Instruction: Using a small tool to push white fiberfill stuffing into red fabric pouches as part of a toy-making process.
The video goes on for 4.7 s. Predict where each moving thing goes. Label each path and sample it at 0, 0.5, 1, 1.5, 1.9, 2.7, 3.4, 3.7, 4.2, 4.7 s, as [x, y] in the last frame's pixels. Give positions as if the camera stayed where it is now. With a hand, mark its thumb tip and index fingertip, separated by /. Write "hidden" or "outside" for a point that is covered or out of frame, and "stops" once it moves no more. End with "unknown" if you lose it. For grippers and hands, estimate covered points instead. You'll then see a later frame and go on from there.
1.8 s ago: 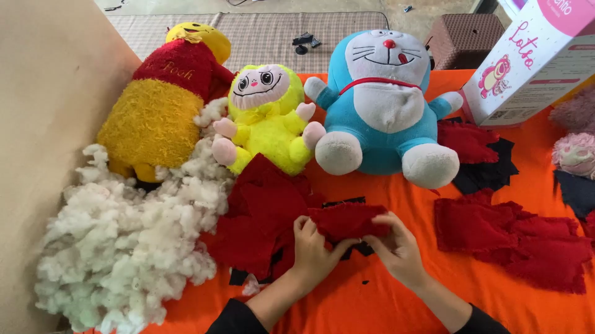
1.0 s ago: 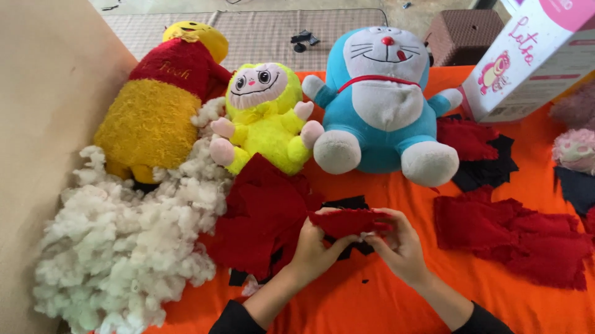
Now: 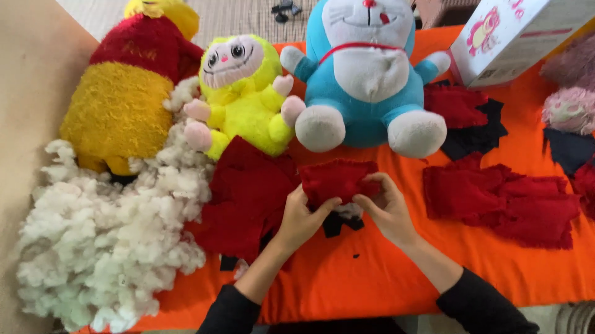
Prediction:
red fabric pouch: [338, 183] [338, 181] [342, 182] [338, 180] [341, 182] [328, 177] [324, 189] [323, 185] [294, 168] [263, 164]
left hand: [340, 198]/[332, 190] [342, 202]/[334, 190] [341, 197]/[337, 191] [338, 198]/[332, 192] [339, 195]/[338, 195] [331, 192]/[327, 187] [341, 199]/[337, 197] [338, 194]/[340, 191] [298, 193]/[294, 208] [263, 193]/[307, 173]
right hand: [355, 196]/[359, 183] [356, 197]/[362, 184] [365, 191]/[360, 195] [357, 209]/[361, 182] [359, 195]/[355, 191] [368, 190]/[360, 182] [351, 200]/[350, 201] [356, 193]/[351, 188] [356, 190]/[356, 187] [359, 186]/[360, 180]

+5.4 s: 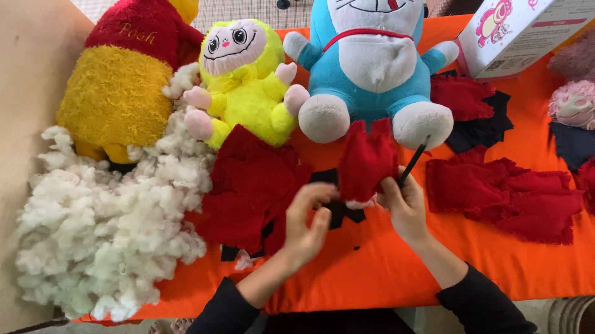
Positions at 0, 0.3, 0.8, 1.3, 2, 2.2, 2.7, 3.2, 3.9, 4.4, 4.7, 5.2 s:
red fabric pouch: [367, 162] [295, 174] [280, 171] [286, 174] [300, 182] [292, 180] [289, 183] [312, 192] [310, 193] [302, 190] [310, 195] [310, 194]
thin black stick tool: [414, 161] [357, 173] [341, 200] [346, 199] [352, 204] [349, 204] [350, 205] [354, 214] [356, 212] [353, 209] [358, 215] [358, 215]
left hand: [327, 208]/[332, 200] [295, 167]/[272, 182] [278, 173]/[279, 176] [290, 186]/[288, 174] [295, 191]/[294, 177] [286, 178]/[285, 183] [290, 176]/[284, 186] [314, 192]/[308, 195] [301, 182]/[302, 183] [290, 178]/[295, 176] [304, 183]/[305, 185] [302, 182]/[304, 180]
right hand: [386, 180]/[384, 185] [367, 197]/[353, 187] [349, 210]/[336, 195] [349, 207]/[339, 192] [346, 207]/[336, 195] [347, 206]/[337, 194] [349, 206]/[338, 195] [346, 210]/[340, 202] [349, 213]/[342, 201] stops

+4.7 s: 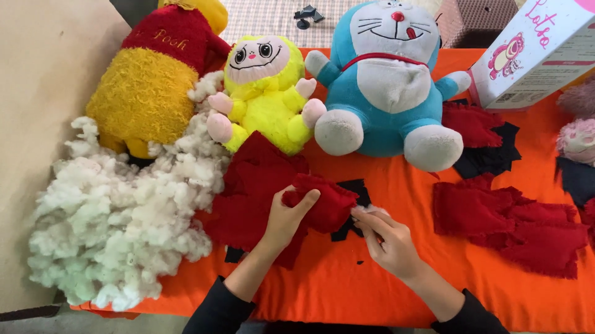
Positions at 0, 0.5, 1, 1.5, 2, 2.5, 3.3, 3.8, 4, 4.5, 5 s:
red fabric pouch: [322, 202] [321, 201] [328, 205] [322, 199] [330, 208] [322, 198] [323, 201] [329, 211] [330, 211] [259, 169] [282, 174]
thin black stick tool: [367, 227] [367, 227] [371, 226] [371, 225] [373, 227] [371, 221] [373, 226] [375, 230] [375, 232] [352, 194] [353, 199]
small tuft of white fiberfill: [377, 212] [377, 213] [378, 211] [377, 211] [377, 211] [358, 217] [360, 220] [377, 212] [377, 213] [361, 217] [360, 215]
left hand: [317, 191]/[317, 193] [315, 189]/[317, 188] [316, 194]/[304, 188] [312, 187]/[315, 187] [323, 195]/[325, 199] [312, 186]/[316, 190] [310, 188]/[309, 189] [321, 196]/[320, 202] [324, 197]/[324, 202] [231, 161]/[250, 146] [263, 163]/[266, 162]
right hand: [361, 225]/[352, 213] [358, 225]/[352, 211] [360, 223]/[353, 213] [362, 223]/[354, 209] [361, 224]/[354, 214] [363, 222]/[357, 204] [364, 224]/[357, 208] [363, 227]/[355, 214] [362, 226]/[355, 215] [369, 215]/[362, 194] [372, 207]/[361, 197]

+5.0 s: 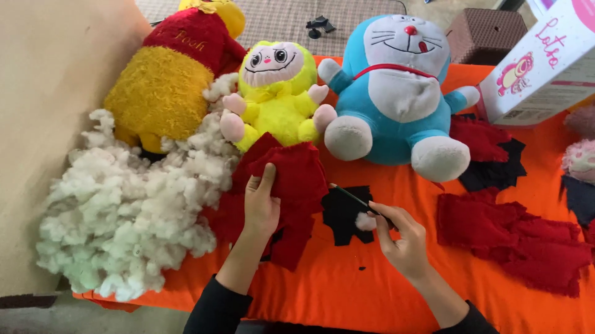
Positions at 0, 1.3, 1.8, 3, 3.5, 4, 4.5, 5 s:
red fabric pouch: [290, 176] [332, 207] [332, 211] [356, 221] [364, 226] [360, 229] [364, 226] [365, 218]
thin black stick tool: [361, 203] [378, 222] [378, 224] [387, 210] stops
left hand: [272, 164]/[276, 164] [331, 197]/[330, 201] [333, 202]/[330, 200] [354, 235]/[347, 229] [359, 246]/[359, 217] [354, 241]/[349, 232] [352, 235]/[353, 222] [349, 232]/[349, 225]
right hand: [377, 213]/[367, 203] [370, 220]/[358, 215] [375, 219]/[359, 215] [362, 233]/[358, 220] [362, 237]/[357, 229] [358, 242]/[358, 225] [358, 239]/[356, 226] [361, 235]/[363, 229]

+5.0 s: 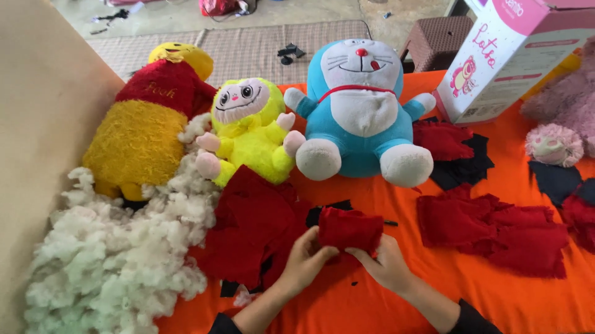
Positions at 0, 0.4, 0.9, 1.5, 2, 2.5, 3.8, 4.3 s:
red fabric pouch: [350, 230] [349, 227] [338, 220] [340, 232] [333, 240] [325, 234] [340, 249] [335, 245]
small tuft of white fiberfill: hidden hidden hidden hidden [344, 222] [354, 231] [347, 224] [346, 220]
left hand: [336, 246]/[335, 240] [337, 240]/[332, 229] [331, 228]/[328, 231] [347, 254]/[335, 237] [329, 240]/[325, 227] [319, 233]/[318, 231] [338, 249]/[342, 229] [333, 245]/[340, 226]
right hand: [348, 247]/[350, 242] [346, 246]/[343, 232] [345, 243]/[341, 232] [347, 241]/[344, 236] [346, 247]/[347, 225] [343, 248]/[346, 239] [347, 247]/[352, 250] [351, 240]/[351, 237]

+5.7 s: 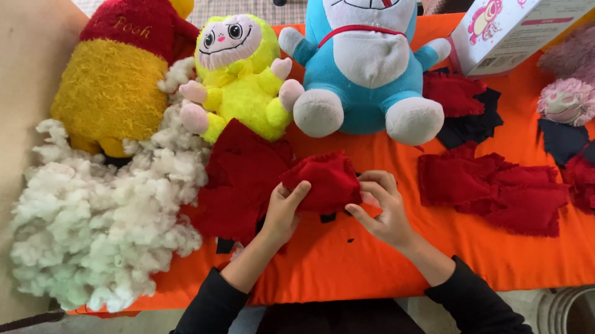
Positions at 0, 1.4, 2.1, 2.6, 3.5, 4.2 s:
red fabric pouch: [324, 183] [330, 203] [333, 202] [333, 202] [321, 194] [334, 201]
left hand: [312, 179]/[311, 182] [335, 206]/[335, 194] [338, 209]/[333, 197] [335, 205]/[329, 196] [330, 198]/[325, 196] [342, 213]/[340, 192]
right hand: [346, 204]/[352, 188] [339, 225]/[345, 214] [343, 212]/[351, 203] [343, 211]/[354, 197] [346, 210]/[352, 196] [347, 208]/[353, 207]

